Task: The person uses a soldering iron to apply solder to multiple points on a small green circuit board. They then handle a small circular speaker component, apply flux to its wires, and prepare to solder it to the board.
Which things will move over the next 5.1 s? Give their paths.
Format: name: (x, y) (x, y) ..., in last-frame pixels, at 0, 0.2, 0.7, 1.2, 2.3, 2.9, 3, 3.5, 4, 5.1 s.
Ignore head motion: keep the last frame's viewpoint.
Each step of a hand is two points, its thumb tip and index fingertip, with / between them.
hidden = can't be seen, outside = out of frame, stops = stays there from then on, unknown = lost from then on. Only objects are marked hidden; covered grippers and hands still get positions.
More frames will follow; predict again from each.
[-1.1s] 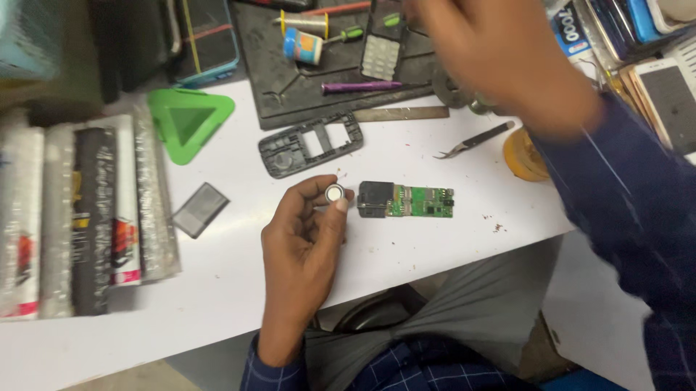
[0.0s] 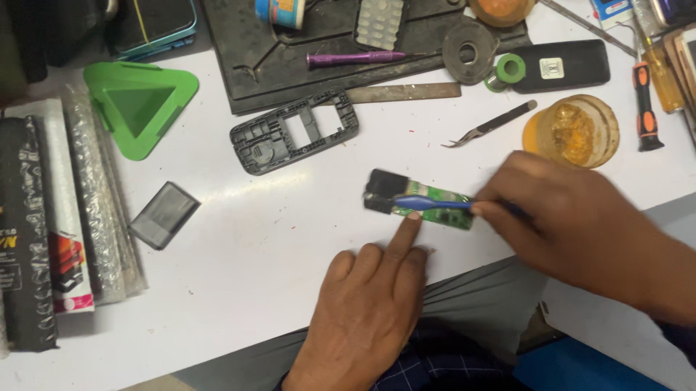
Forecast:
small green circuit board: (419, 201) (419, 201) (420, 202) (419, 202) (414, 195) (420, 216) stops
small round speaker with wires: hidden hidden hidden hidden (342, 233) (397, 298) (402, 298) (405, 295) (405, 298) (407, 303)
blue toothbrush: (462, 205) (450, 204) (475, 206) (457, 202) (385, 57) stops
left hand: (413, 276)/(413, 255) (416, 276)/(416, 252) (421, 274)/(414, 251) (421, 274)/(412, 250) (353, 248)/(347, 217) (417, 310)/(396, 281) (422, 310)/(398, 283) (419, 307)/(400, 281) (421, 310)/(404, 282) (425, 314)/(406, 289)
right hand: (465, 215)/(481, 203) (467, 217)/(488, 207) (480, 215)/(500, 206) (476, 211)/(496, 206) (414, 162)/(422, 102) (431, 246)/(445, 192) (430, 245)/(445, 191) (429, 240)/(442, 189) (433, 233)/(439, 188) (434, 232)/(441, 190)

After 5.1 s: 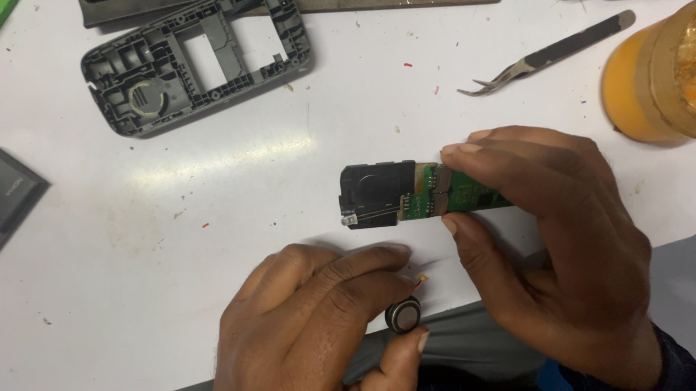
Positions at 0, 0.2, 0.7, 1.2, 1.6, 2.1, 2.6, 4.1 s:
small green circuit board: (428, 192) (429, 192) (430, 191) (416, 173) (409, 158) (393, 156) hidden (386, 155)
small round speaker with wires: (403, 315) (404, 316) (405, 314) (339, 245) (330, 209) (307, 177) (426, 179) (287, 168)
left hand: (429, 332)/(403, 297) (428, 334)/(403, 298) (425, 327)/(405, 288) (344, 264)/(331, 219) (333, 234)/(325, 192) (314, 203)/(305, 162) (434, 194)/(424, 154) (296, 197)/(272, 155)
right hand: (448, 216)/(463, 156) (447, 217)/(465, 154) (449, 215)/(463, 153) (441, 208)/(433, 133) (430, 194)/(433, 119) (429, 180)/(444, 110) outside outside

